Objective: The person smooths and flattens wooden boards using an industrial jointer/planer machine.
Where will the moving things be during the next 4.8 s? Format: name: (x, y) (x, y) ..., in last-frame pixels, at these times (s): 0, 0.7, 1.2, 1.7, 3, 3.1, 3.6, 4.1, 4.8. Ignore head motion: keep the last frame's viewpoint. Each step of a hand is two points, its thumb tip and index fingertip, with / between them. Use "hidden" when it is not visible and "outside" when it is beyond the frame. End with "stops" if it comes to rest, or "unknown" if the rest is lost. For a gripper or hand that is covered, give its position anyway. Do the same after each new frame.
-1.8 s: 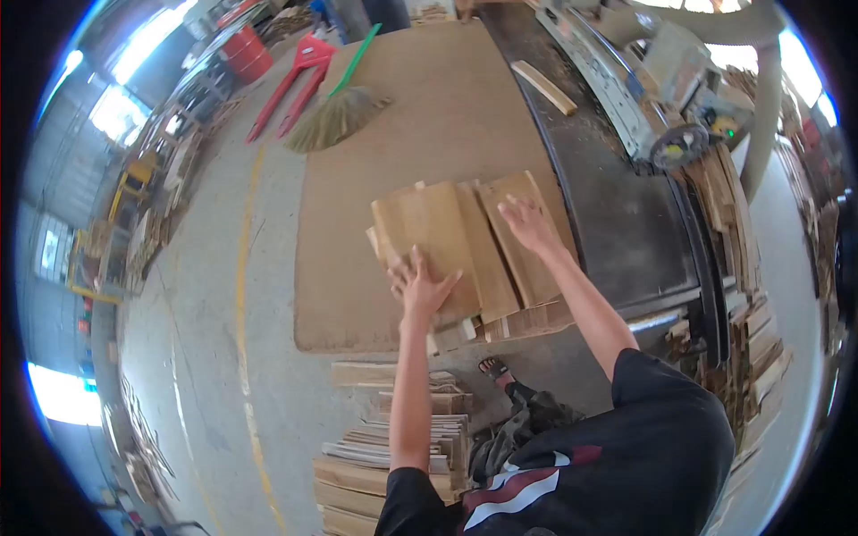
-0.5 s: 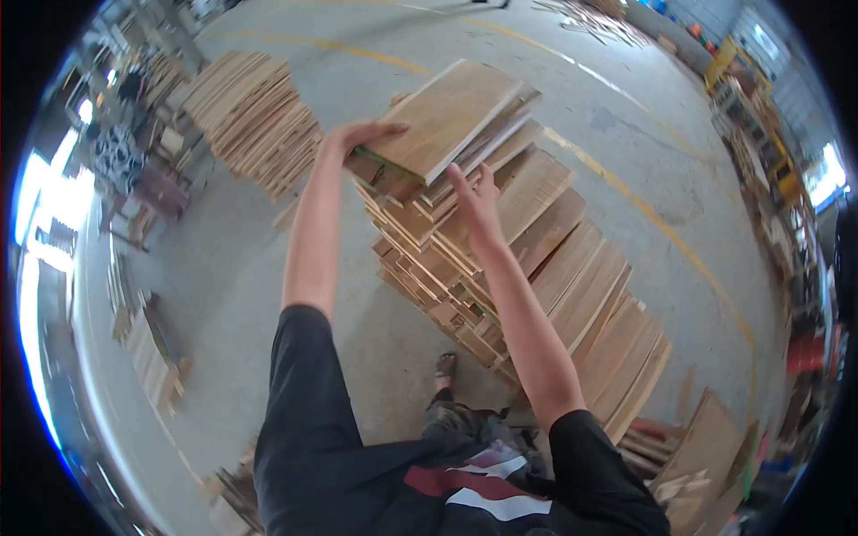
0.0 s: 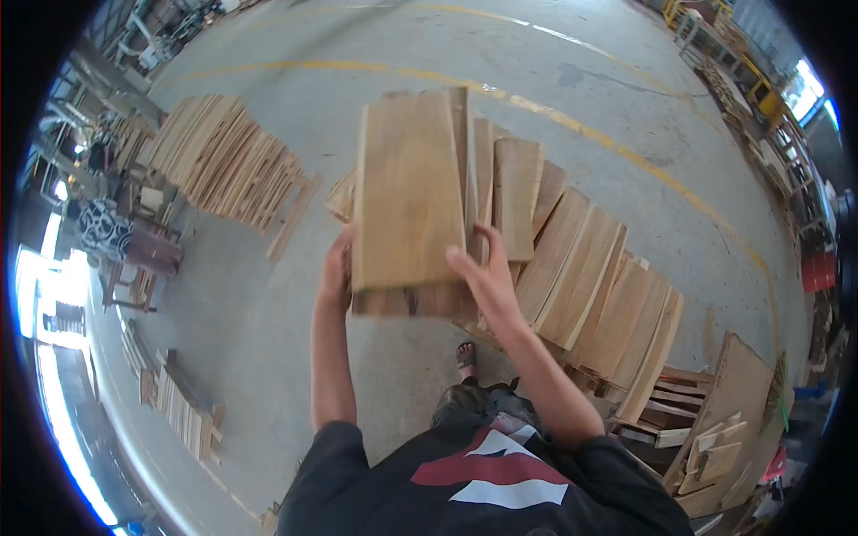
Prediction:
stack of wooden boards: (416, 204) (440, 267) (584, 346) (707, 445) (715, 481) stops
narrow wooden strip: (710, 521) (710, 521) (710, 521) (710, 521) (710, 521) (707, 525) outside outside outside
short bark-edged board: hidden hidden (741, 477) (741, 477) (741, 477) (741, 477) (740, 476) (703, 507) (675, 525)
wide smooth board: (408, 190) (444, 270) (600, 380) (716, 461) (719, 491) stops
right hand: (453, 250)/(476, 227) (478, 300)/(506, 277) (599, 417)/(616, 349) (689, 500)/(697, 482) (704, 526)/(699, 531) (702, 528)/(698, 533) outside outside outside

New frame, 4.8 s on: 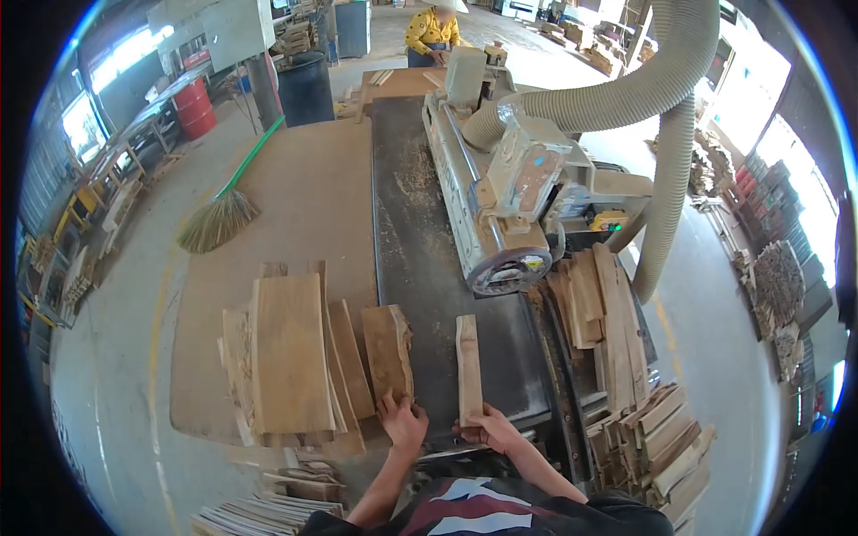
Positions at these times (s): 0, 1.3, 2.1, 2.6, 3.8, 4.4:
narrow wooden strip: (468, 368) (519, 352) (521, 335) (519, 328) (507, 294) hidden
short bark-edged board: (389, 354) (388, 355) (388, 355) (388, 355) (387, 353) (468, 366)
left hand: (416, 409)/(408, 395) (530, 368)/(527, 359) (530, 363)/(516, 339) unknown
right hand: (471, 413)/(468, 407) (531, 387)/(527, 406) (536, 367)/(526, 384) (533, 361)/(524, 374) (503, 294)/(497, 300) (498, 402)/(492, 426)

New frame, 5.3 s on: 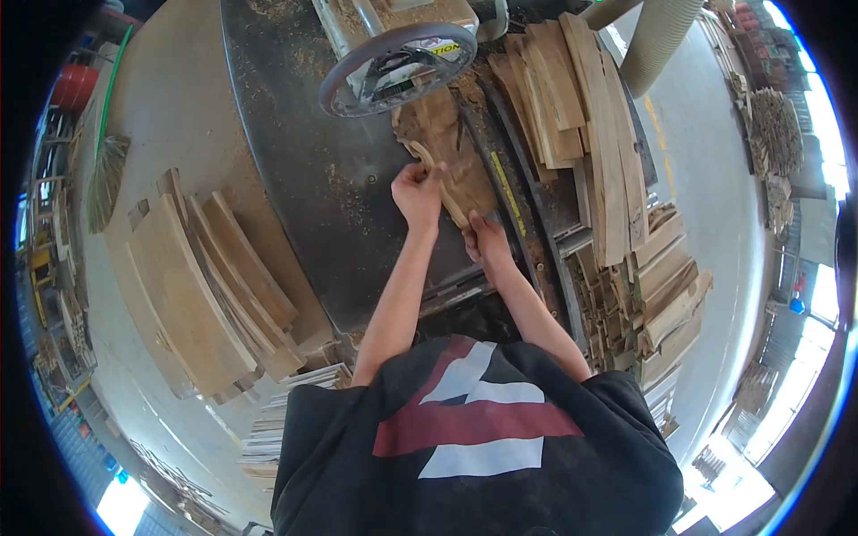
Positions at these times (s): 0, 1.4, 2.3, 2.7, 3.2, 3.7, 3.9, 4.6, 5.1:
short bark-edged board: (445, 154) (439, 151) (423, 106) (429, 108) (424, 104) hidden hidden hidden hidden
wide smooth board: (188, 297) (188, 297) (188, 297) (188, 297) (188, 297) (188, 297) (188, 297) (290, 278) (436, 222)
left hand: (441, 164)/(432, 171) (443, 194)/(418, 172) (357, 170)/(335, 157) (409, 166)/(398, 141) (411, 122)/(412, 120) (422, 161)/(417, 157) (250, 277)/(243, 281) (331, 350)/(289, 349) (401, 279)/(394, 292)
right hand: (473, 212)/(467, 233) (458, 206)/(453, 227) (433, 120)/(427, 139) (434, 123)/(427, 143) (429, 108)/(423, 127) (439, 179)/(436, 190) (395, 220)/(397, 229) (360, 314)/(367, 296) (481, 292)/(478, 295)

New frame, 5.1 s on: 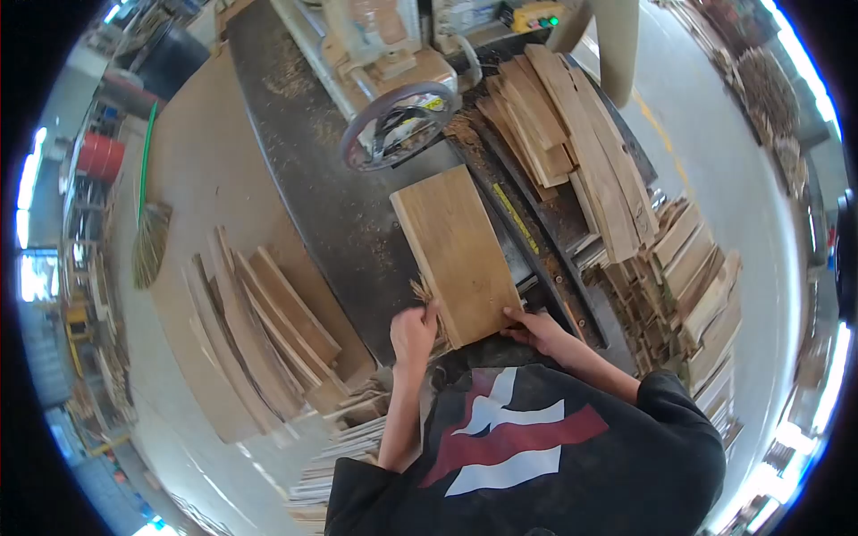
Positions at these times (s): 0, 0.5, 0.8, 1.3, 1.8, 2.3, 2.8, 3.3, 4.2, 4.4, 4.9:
wide smooth board: (457, 255) (462, 249) (465, 248) (466, 251) (461, 247) (457, 228) (432, 184) (418, 162) hidden hidden hidden
long board with dark bark streak: (241, 332) (241, 332) (241, 332) (241, 332) (241, 332) (241, 332) (241, 332) (241, 332) (239, 336) (244, 319) (347, 244)
left hand: (431, 307)/(426, 320) (412, 160)/(399, 165) (415, 146)/(397, 141) (412, 145)/(401, 160) (462, 305)/(423, 281) (471, 318)/(425, 257) (426, 253)/(383, 189) (398, 206)/(377, 198) (276, 363)/(241, 347) (282, 356)/(249, 337) (385, 307)/(374, 299)
right hand: (506, 311)/(506, 316) (516, 301)/(511, 314) (513, 300)/(511, 326) (526, 292)/(521, 319) (522, 299)/(519, 318) (521, 275)/(518, 299) (476, 209)/(474, 229) (442, 158)/(439, 176) (443, 230)/(444, 237) (430, 250)/(429, 254) (404, 332)/(396, 292)

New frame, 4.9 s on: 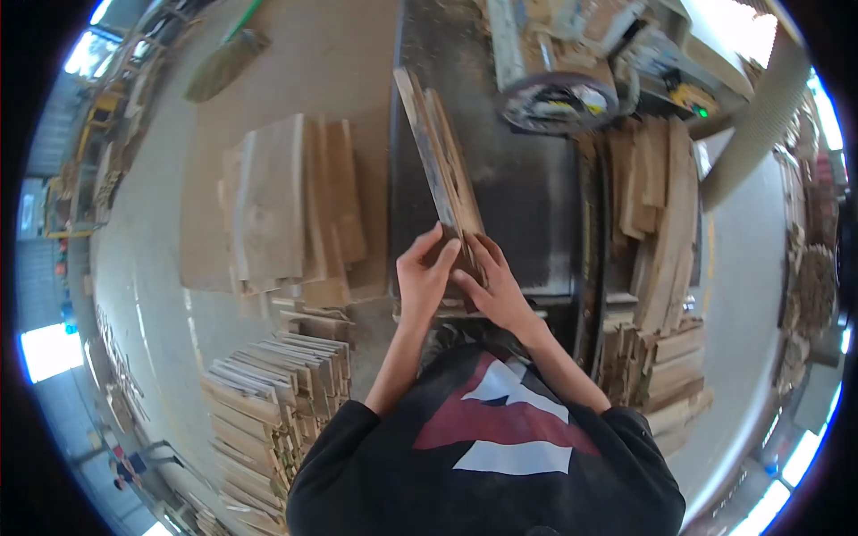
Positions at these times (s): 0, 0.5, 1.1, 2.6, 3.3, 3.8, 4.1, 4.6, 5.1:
long board with dark bark streak: (442, 167) (483, 175) (484, 188) (541, 201) (537, 185) (539, 167) (538, 172) (535, 173) (536, 148)
left hand: (455, 243)/(444, 230) (512, 214)/(489, 213) (466, 229)/(441, 206) (511, 296)/(503, 231) (515, 272)/(502, 204) (517, 251)/(500, 181) (519, 253)/(501, 181) (521, 220)/(505, 153) (522, 167)/(490, 140)
right hand: (458, 275)/(471, 236) (522, 243)/(522, 228) (514, 286)/(535, 246) (561, 280)/(548, 298) (562, 255)/(551, 274) (562, 235)/(553, 254) (565, 237)/(553, 256) (563, 210)/(553, 230) (559, 161)/(545, 176)

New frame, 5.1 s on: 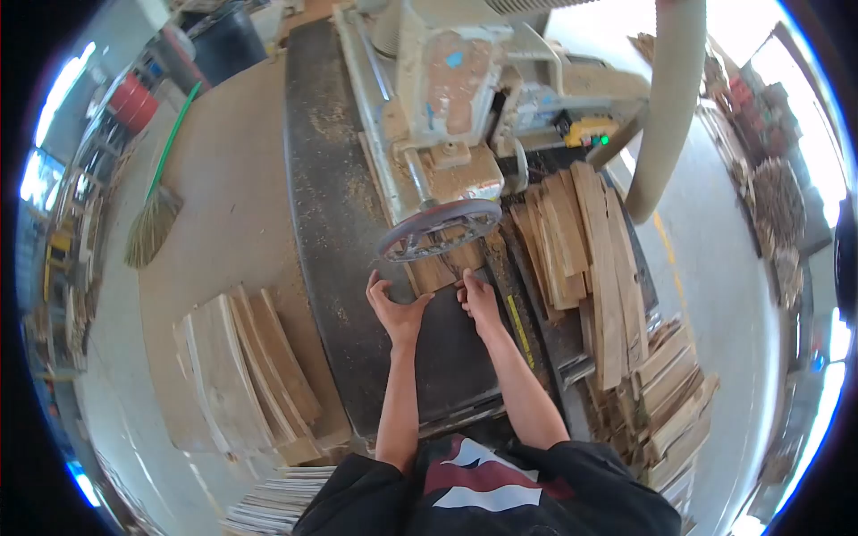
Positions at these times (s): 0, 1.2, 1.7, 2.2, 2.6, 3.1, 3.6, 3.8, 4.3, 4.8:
wide board with knot: (225, 375) (259, 362) (388, 373) (458, 330) (451, 290) (438, 269) (429, 247) hidden hidden hidden
medium straight-cut plank: hidden hidden (291, 149) (291, 149) (291, 149) (291, 149) (298, 134) (298, 138) (340, 234) (441, 330)
left hand: (431, 292)/(391, 280) (294, 422)/(250, 413) (402, 448)/(374, 420) (451, 409)/(427, 371) (441, 351)/(417, 309) (425, 298)/(395, 265) (275, 152)/(245, 141) (290, 159)/(270, 147) (358, 265)/(326, 250) (460, 388)/(436, 360)
right hand: (466, 270)/(458, 288) (299, 407)/(308, 395) (435, 428)/(433, 417) (497, 388)/(488, 404) (489, 327)/(481, 346) (471, 278)/(463, 297) (446, 276)/(444, 272) (443, 273)/(444, 277) (435, 295)/(432, 293) (487, 381)/(482, 402)

